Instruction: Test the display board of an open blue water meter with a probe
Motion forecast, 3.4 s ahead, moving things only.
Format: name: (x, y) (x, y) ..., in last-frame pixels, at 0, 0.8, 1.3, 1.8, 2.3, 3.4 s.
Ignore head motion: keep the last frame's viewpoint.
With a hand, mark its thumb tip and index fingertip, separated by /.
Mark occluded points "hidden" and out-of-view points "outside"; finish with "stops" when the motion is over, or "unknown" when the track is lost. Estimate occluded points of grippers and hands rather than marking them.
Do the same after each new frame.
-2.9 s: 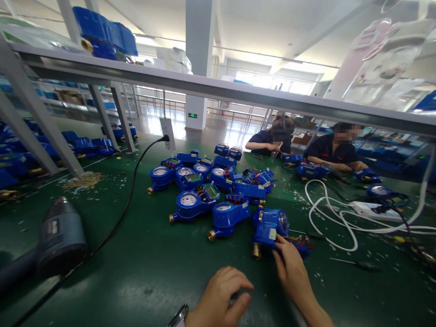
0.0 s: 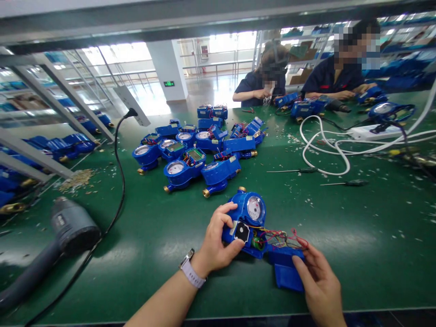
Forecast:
open blue water meter: (245, 223) (246, 223) (244, 217) (243, 207) (242, 206) (242, 203)
blue wired display board module: (287, 266) (287, 267) (284, 269) (270, 262) (267, 264) (270, 268)
left hand: (244, 240)/(232, 229) (240, 246)/(235, 226) (245, 244)/(234, 206) (239, 234)/(232, 220) (253, 245)/(254, 241) (244, 234)/(249, 225)
right hand: (294, 255)/(297, 241) (295, 256)/(297, 240) (296, 254)/(293, 238) (283, 256)/(283, 238) (279, 260)/(274, 250) (282, 256)/(274, 249)

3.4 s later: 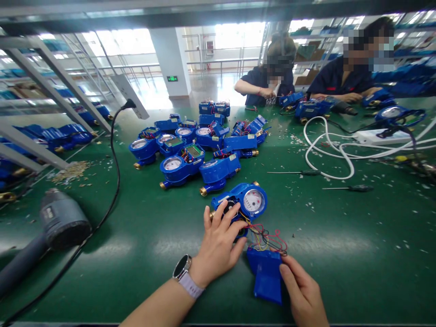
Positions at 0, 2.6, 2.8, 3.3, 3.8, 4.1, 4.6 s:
blue wired display board module: (266, 273) (270, 245) (264, 240) (238, 223) (252, 251) (259, 256) (259, 256)
left hand: (241, 237)/(246, 227) (217, 202)/(212, 189) (216, 218)/(207, 191) (244, 246)/(222, 199) (258, 262)/(246, 245) (267, 274)/(267, 247) (267, 285)/(270, 244)
right hand: (279, 262)/(271, 253) (282, 236)/(275, 224) (275, 232)/(269, 218) (277, 242)/(278, 211) (252, 274)/(261, 243) (269, 275)/(288, 244) (267, 270)/(273, 245)

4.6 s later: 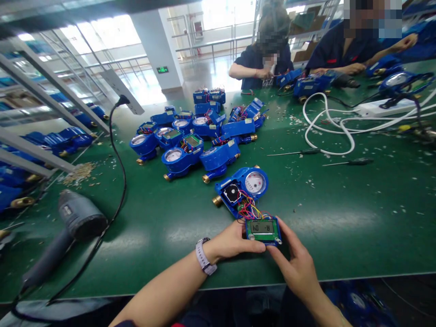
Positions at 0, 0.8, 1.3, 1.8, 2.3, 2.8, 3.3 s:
blue wired display board module: (262, 230) (271, 234) stops
left hand: (269, 250)/(271, 219) (265, 229)/(266, 212) (258, 219)/(269, 218) (264, 244)/(272, 216) stops
right hand: (270, 241)/(275, 220) (270, 244)/(279, 220) (264, 249)/(284, 222) stops

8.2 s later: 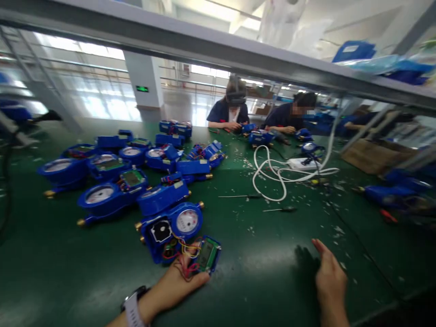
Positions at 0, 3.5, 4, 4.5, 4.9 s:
right hand: (317, 248)/(320, 243) (307, 213)/(315, 209) (274, 197)/(279, 191) (247, 200)/(249, 198) (262, 238)/(265, 227)

